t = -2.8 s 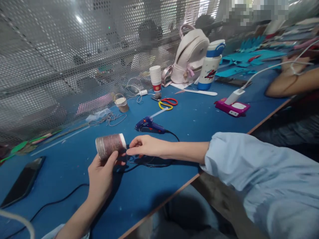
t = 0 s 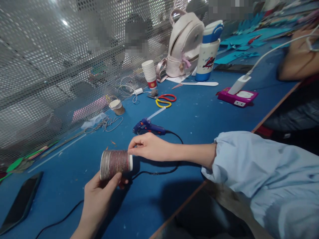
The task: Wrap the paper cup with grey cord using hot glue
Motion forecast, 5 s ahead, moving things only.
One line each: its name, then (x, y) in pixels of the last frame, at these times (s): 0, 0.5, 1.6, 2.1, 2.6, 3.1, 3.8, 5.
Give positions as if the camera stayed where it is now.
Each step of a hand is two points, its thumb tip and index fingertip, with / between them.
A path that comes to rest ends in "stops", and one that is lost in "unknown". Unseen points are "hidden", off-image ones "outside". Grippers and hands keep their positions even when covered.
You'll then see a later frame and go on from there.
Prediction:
cord-wrapped paper cup: (116, 163) (116, 164) (119, 160) (107, 157) (107, 157) (108, 158) (112, 157) (118, 154)
grey cord: (129, 153) (130, 153) (132, 157) (131, 167) (143, 171) (144, 170) (147, 167) (149, 168)
left hand: (121, 171)/(119, 175) (120, 173)/(118, 179) (123, 169)/(121, 165) (117, 160)/(114, 159) (117, 161)/(114, 160) (118, 160)/(115, 160) (120, 160)/(119, 158) (125, 157)/(126, 156)
right hand: (129, 152)/(129, 155) (129, 153)/(129, 155) (135, 149)/(132, 152) (129, 180)/(138, 167) (135, 146)/(139, 150) (133, 146)/(136, 149) (109, 125)/(117, 126) (159, 128)/(165, 126)

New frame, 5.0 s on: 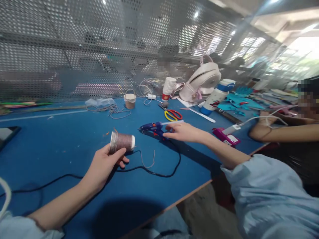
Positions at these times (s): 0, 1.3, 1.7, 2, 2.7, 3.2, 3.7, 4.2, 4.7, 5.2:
cord-wrapped paper cup: (122, 142) (122, 135) stops
blue hot glue gun: (155, 129) (150, 146) (150, 148) (150, 150) (151, 150) (151, 151) (154, 144) (155, 146) stops
left hand: (129, 147)/(126, 147) (128, 139)/(124, 143) (128, 139)/(123, 144) (128, 139)/(123, 145) (127, 139)/(123, 144) (127, 140)/(123, 145) (126, 141)/(124, 145) (126, 142)/(124, 146) stops
right hand: (163, 135)/(168, 135) (149, 153)/(151, 151) (151, 153)/(150, 151) (150, 155)/(150, 152) (151, 155)/(151, 152) (151, 154)/(152, 152) (152, 150)/(154, 149) (152, 153)/(155, 152) stops

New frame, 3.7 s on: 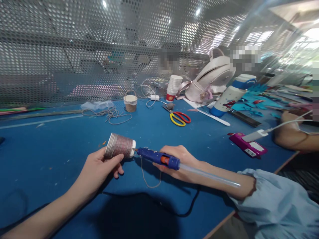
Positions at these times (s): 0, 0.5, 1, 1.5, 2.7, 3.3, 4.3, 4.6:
blue hot glue gun: (159, 158) (160, 161) (162, 161) (161, 162) (166, 152) (169, 143) (158, 132) (158, 132)
left hand: (125, 154)/(122, 157) (124, 155)/(122, 159) (124, 157)/(122, 161) (123, 157)/(120, 163) (123, 160)/(120, 166) (124, 162)/(121, 166) (125, 155)/(120, 156) (123, 157)/(118, 161)
right hand: (156, 165)/(159, 162) (157, 170)/(160, 167) (158, 168)/(162, 168) (157, 170)/(161, 169) (159, 160)/(168, 162) (161, 154)/(173, 157) (145, 163)/(146, 152) (129, 163)/(133, 161)

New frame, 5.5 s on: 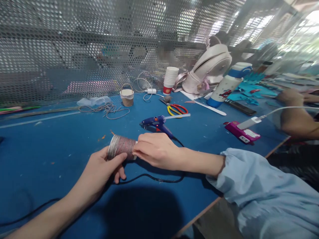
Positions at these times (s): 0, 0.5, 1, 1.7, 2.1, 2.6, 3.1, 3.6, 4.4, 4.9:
grey cord: (136, 154) (135, 154) (135, 153) (138, 150) (138, 148) stops
left hand: (129, 152)/(125, 156) (131, 153)/(127, 156) (132, 151)/(127, 156) (132, 152)/(128, 155) (132, 154)/(129, 156) (132, 155)/(129, 158) (131, 155)/(129, 159) (133, 158)/(129, 160) (130, 161)/(126, 165) (127, 162)/(123, 167)
right hand: (134, 151)/(136, 152) (134, 152)/(137, 152) (135, 150)/(137, 150) (136, 147)/(139, 149) (137, 147)/(140, 148) stops

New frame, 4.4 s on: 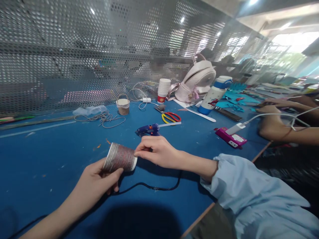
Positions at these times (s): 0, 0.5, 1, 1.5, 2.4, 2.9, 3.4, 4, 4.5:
cord-wrapped paper cup: (120, 159) (120, 159) (121, 160) (121, 157) (119, 157) (115, 154) (110, 150) stops
blue hot glue gun: (149, 131) (149, 131) (149, 131) (149, 131) (149, 131) (149, 131) (151, 131) (150, 150) (148, 157)
grey cord: (135, 155) (135, 155) (136, 160) (136, 159) (134, 164) (133, 173) (146, 172) (143, 172) (142, 172)
left hand: (126, 170)/(121, 174) (122, 171)/(118, 177) (122, 171)/(119, 175) (125, 171)/(122, 166) (126, 164)/(119, 169) (123, 160)/(118, 159) (119, 157)/(115, 158) (120, 155)/(114, 161) (119, 156)/(114, 161)
right hand: (134, 153)/(137, 156) (134, 153)/(137, 156) (139, 164)/(131, 152) (137, 154)/(133, 152) (134, 162)/(137, 163) (133, 190)/(139, 180) (158, 132)/(166, 139) (146, 157)/(150, 154) (145, 163)/(150, 161)

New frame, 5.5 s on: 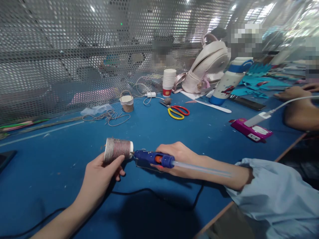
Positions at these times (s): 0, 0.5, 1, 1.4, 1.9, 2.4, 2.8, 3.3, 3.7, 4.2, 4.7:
blue hot glue gun: (154, 159) (154, 161) (156, 154) (159, 150) (160, 150) (161, 151) (156, 160) (162, 127) (155, 131) (159, 132) (159, 132)
grey cord: (149, 169) (149, 170) (149, 170) (149, 169) (150, 169) (150, 169) (149, 169) (152, 169) (152, 170) (135, 164) (135, 159)
left hand: (125, 155)/(120, 162) (126, 155)/(121, 161) (126, 157)/(121, 161) (125, 160)/(122, 164) (124, 160)/(121, 165) (124, 161)/(121, 167) (125, 160)/(120, 166) (127, 159)/(122, 161) (125, 158)/(122, 162) (123, 160)/(120, 163) (124, 160)/(120, 163)
right hand: (152, 167)/(155, 161) (156, 166)/(157, 162) (154, 162)/(158, 159) (154, 158)/(161, 157) (154, 158)/(163, 157) (154, 160)/(164, 159) (153, 169)/(160, 165) (156, 134)/(160, 141) (154, 135)/(157, 138) (135, 168)/(138, 157) (136, 159)/(137, 161)

